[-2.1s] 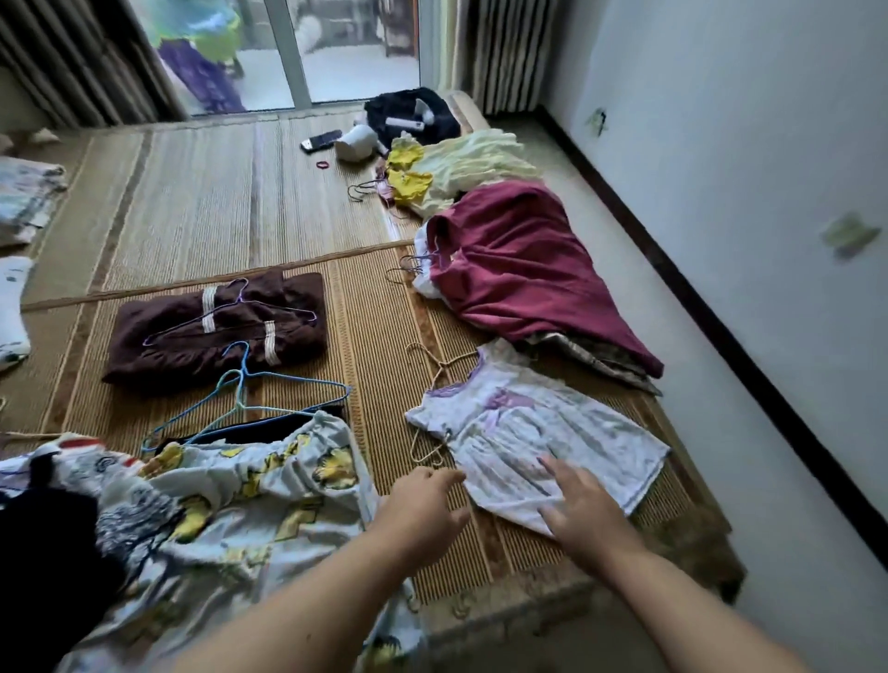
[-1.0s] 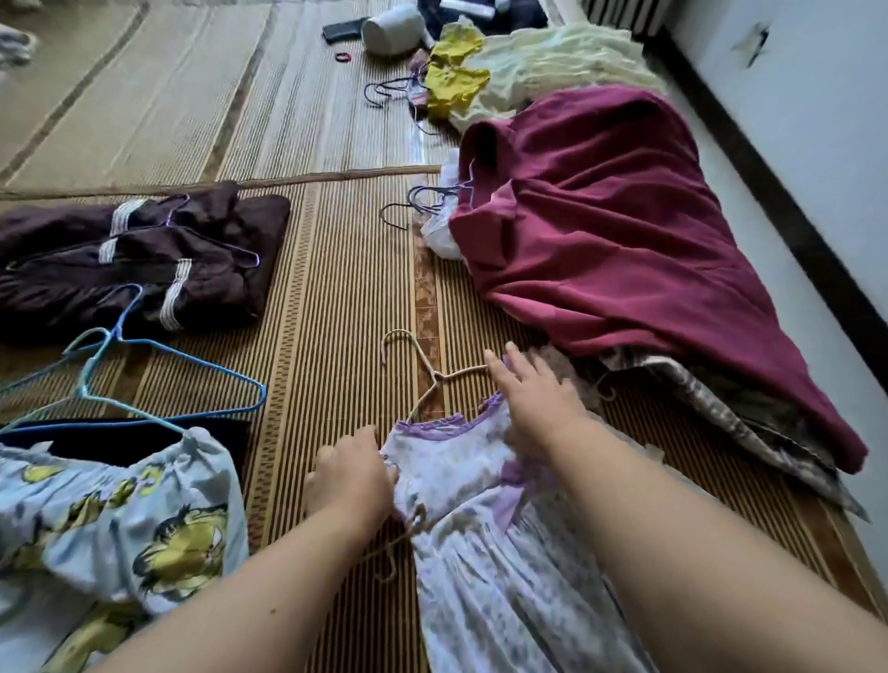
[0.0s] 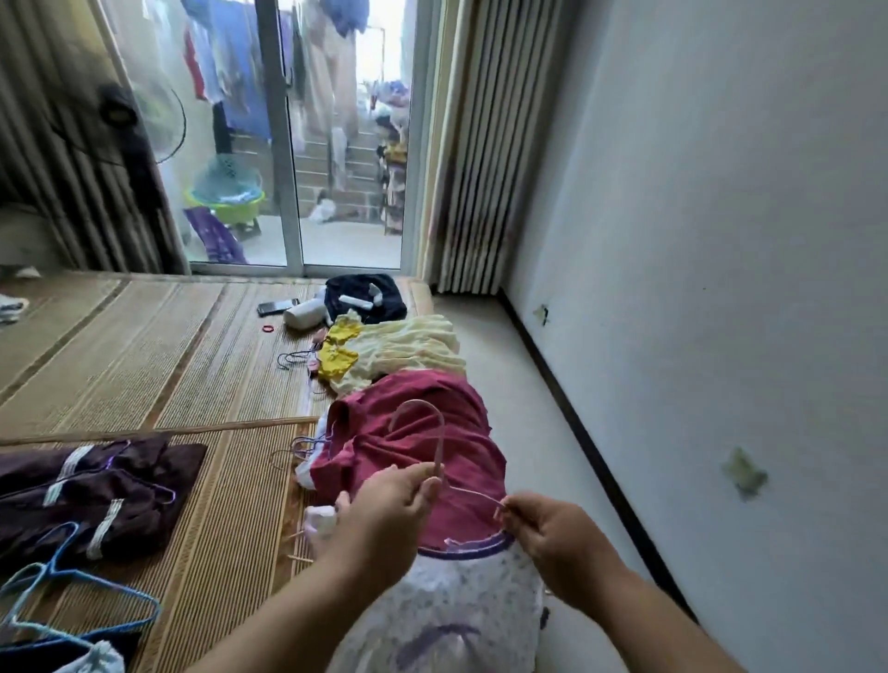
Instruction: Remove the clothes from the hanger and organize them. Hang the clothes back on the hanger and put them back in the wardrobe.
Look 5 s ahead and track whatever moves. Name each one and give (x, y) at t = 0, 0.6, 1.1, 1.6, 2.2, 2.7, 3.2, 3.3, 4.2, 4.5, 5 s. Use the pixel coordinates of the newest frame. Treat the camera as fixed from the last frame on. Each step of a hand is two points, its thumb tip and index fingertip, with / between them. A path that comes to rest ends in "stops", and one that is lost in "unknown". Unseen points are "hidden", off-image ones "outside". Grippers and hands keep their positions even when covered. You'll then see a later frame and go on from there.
white floral dress with purple trim on hanger: (451, 617) outside (839, 403) (632, 270) (532, 238) (452, 247) (386, 282) (378, 290) (390, 265) (444, 218) (590, 185)
yellow-collared dress and pink garment on purple hangers: (391, 347) (391, 347) (391, 347) (391, 347) (391, 347) (391, 347) (391, 347) (391, 347) (375, 311) (396, 248) (570, 138)
left hand: (442, 469)/(460, 473) (840, 419)/(874, 430) (703, 320)/(715, 328) (550, 234)/(561, 238) (460, 242)/(471, 243) (388, 256)/(398, 255) (339, 302)/(344, 294) (335, 312)/(341, 304) (352, 285)/(357, 284) (394, 227)/(390, 230) (582, 111)/(574, 111)
right hand: (497, 509)/(491, 525) (881, 474)/outside (736, 357)/(728, 355) (587, 273)/(580, 275) (486, 254)/(483, 258) (417, 263)/(413, 268) (346, 291)/(332, 293) (338, 304)/(323, 307) (349, 305)/(351, 299) (366, 242)/(373, 247) (547, 152)/(541, 159)

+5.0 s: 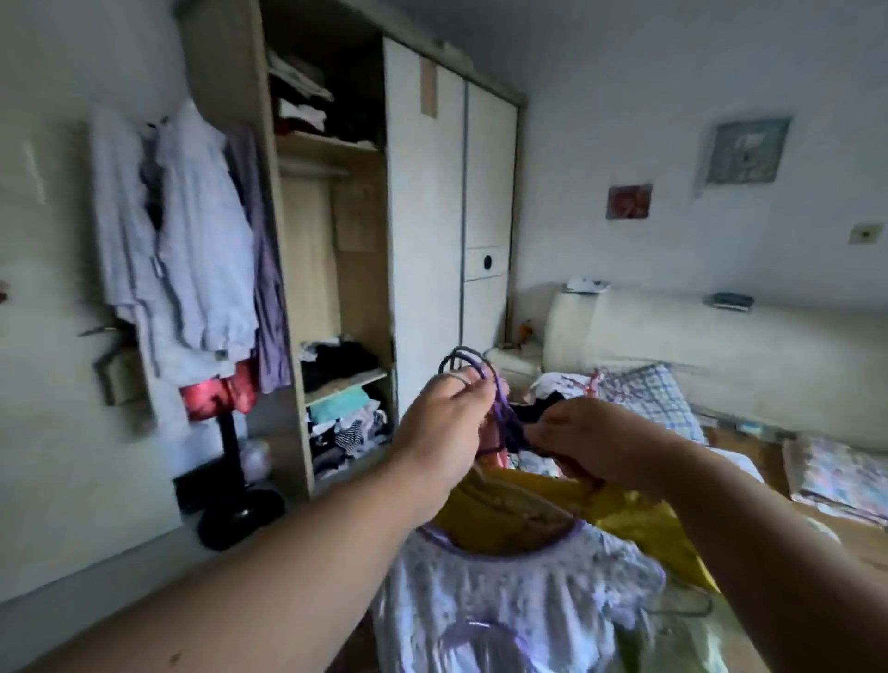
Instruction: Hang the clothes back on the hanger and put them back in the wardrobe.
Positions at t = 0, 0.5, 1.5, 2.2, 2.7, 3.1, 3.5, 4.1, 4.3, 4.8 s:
white floral dress with purple trim on hanger: (499, 604) (189, 474) (157, 352) (273, 296) (322, 274) (352, 261) (356, 229) (351, 212) stops
yellow-collared dress and pink garment on purple hangers: (631, 534) (296, 456) (201, 347) (277, 283) (315, 260) (336, 242) (350, 215) (364, 205) (362, 202) (357, 203)
left hand: (501, 379)/(526, 388) (223, 321)/(234, 321) (191, 288)/(193, 291) (297, 257)/(299, 253) (342, 241)/(340, 242) (356, 223)/(357, 220) (365, 196)/(364, 193) (354, 173)/(353, 170) (353, 166)/(350, 163) (349, 174)/(343, 163)
right hand: (520, 426)/(545, 454) (230, 385)/(228, 402) (185, 324)/(189, 329) (291, 282)/(296, 287) (328, 259)/(333, 263) (352, 244)/(355, 246) (364, 219)/(360, 216) (354, 195)/(352, 192) (351, 187)/(350, 184) (346, 192)/(346, 190)

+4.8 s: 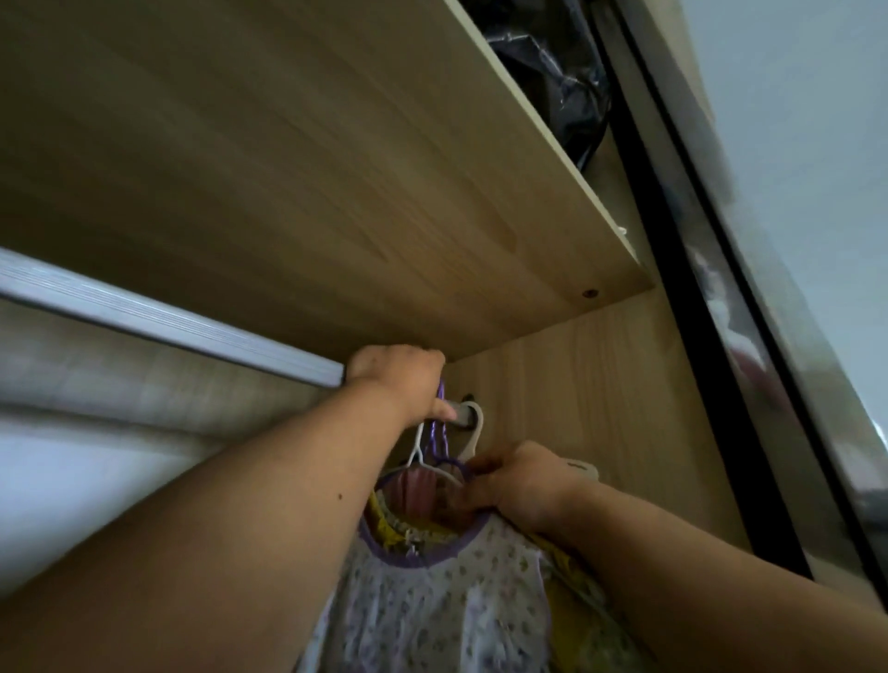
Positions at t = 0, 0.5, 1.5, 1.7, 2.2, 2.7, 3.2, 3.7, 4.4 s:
white floral dress with purple trim on hanger: (437, 617) (417, 663) hidden hidden hidden hidden hidden hidden hidden
yellow-collared dress and pink garment on purple hangers: (583, 617) outside hidden hidden hidden hidden hidden hidden hidden
left hand: (459, 408)/(433, 368) (451, 433)/(416, 382) unknown
right hand: (448, 506)/(448, 490) (461, 541)/(497, 445) unknown

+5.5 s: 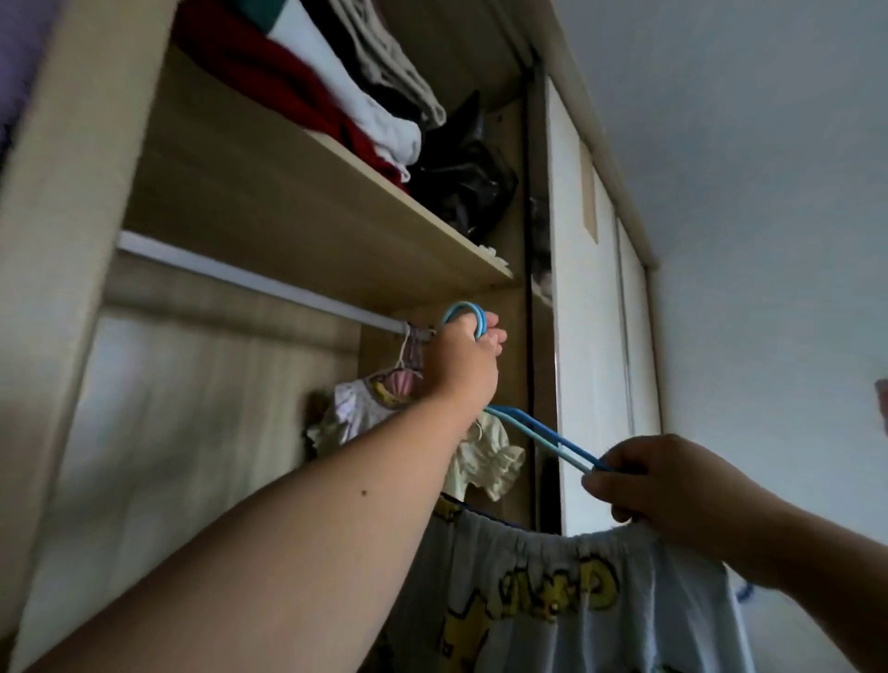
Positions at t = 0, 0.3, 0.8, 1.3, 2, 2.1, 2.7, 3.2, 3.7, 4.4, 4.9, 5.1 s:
cartoon-print pants and black garment on blue hangers: (555, 604) (460, 462) (478, 392) (457, 385) (433, 406) (676, 669) stops
left hand: (481, 330)/(497, 317) (434, 315)/(445, 314) (412, 315)/(412, 309) (396, 334)/(383, 303) (406, 334)/(400, 301) (437, 354)/(441, 321) outside unknown
right hand: (574, 477)/(587, 493) (475, 419)/(493, 429) (450, 372)/(453, 376) (420, 376)/(427, 392) (428, 377)/(432, 361) (440, 384)/(446, 358) outside unknown

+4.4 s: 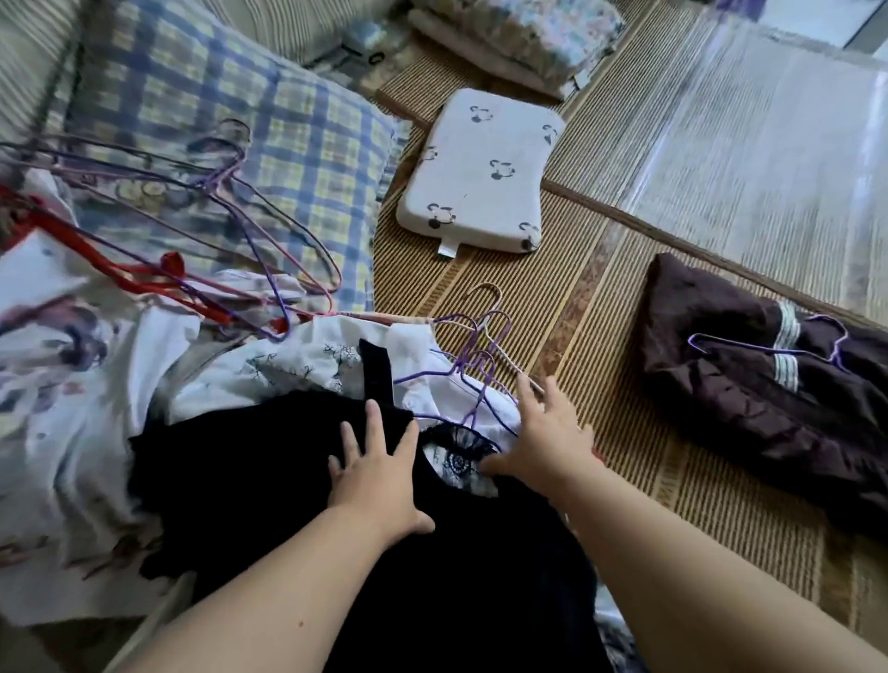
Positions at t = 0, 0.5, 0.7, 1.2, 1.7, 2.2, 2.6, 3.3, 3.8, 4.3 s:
bunch of black and white tops on hangers: (388, 520) (394, 521) (396, 515) (442, 557) hidden hidden hidden hidden hidden hidden
left hand: (434, 518)/(414, 414) (440, 492)/(415, 394) (472, 439)/(437, 366) outside/(701, 313) unknown
right hand: (478, 457)/(524, 370) (496, 445)/(513, 430) (516, 468)/(528, 456) outside/(873, 655) unknown

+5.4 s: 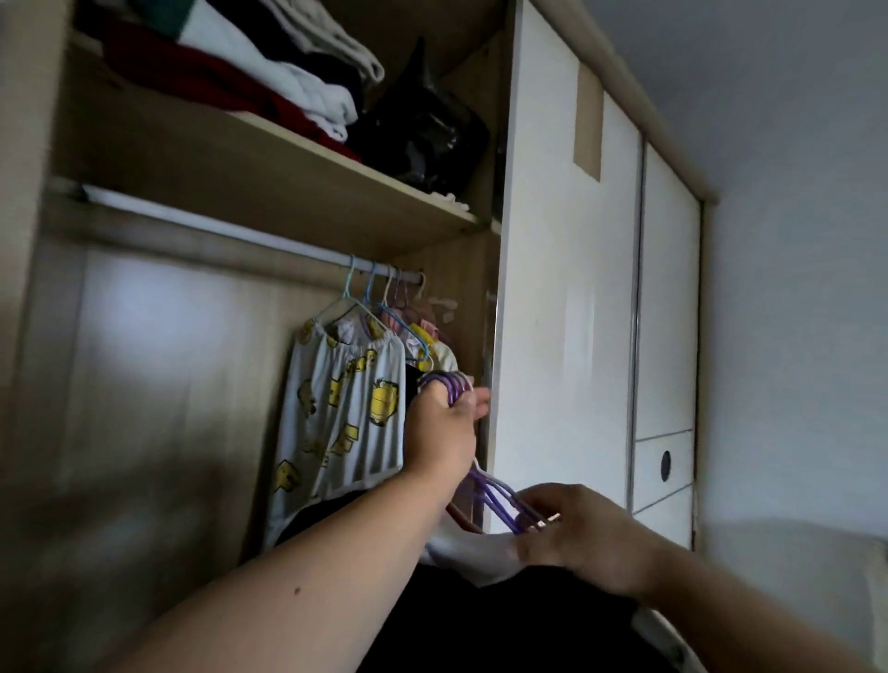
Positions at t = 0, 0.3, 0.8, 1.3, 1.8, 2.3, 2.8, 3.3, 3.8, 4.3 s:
bunch of black and white tops on hangers: (493, 611) (388, 466) (341, 348) (320, 325) (322, 345) (342, 388) hidden hidden hidden hidden
left hand: (467, 393)/(481, 385) (392, 296)/(405, 289) (354, 245)/(362, 242) (328, 247)/(321, 240) (326, 262)/(323, 244) (478, 347)/(486, 317) outside unknown
right hand: (496, 541)/(501, 528) (402, 416)/(406, 409) (348, 316)/(353, 314) (330, 294)/(338, 292) (326, 305)/(334, 310) (488, 375)/(493, 338) outside unknown

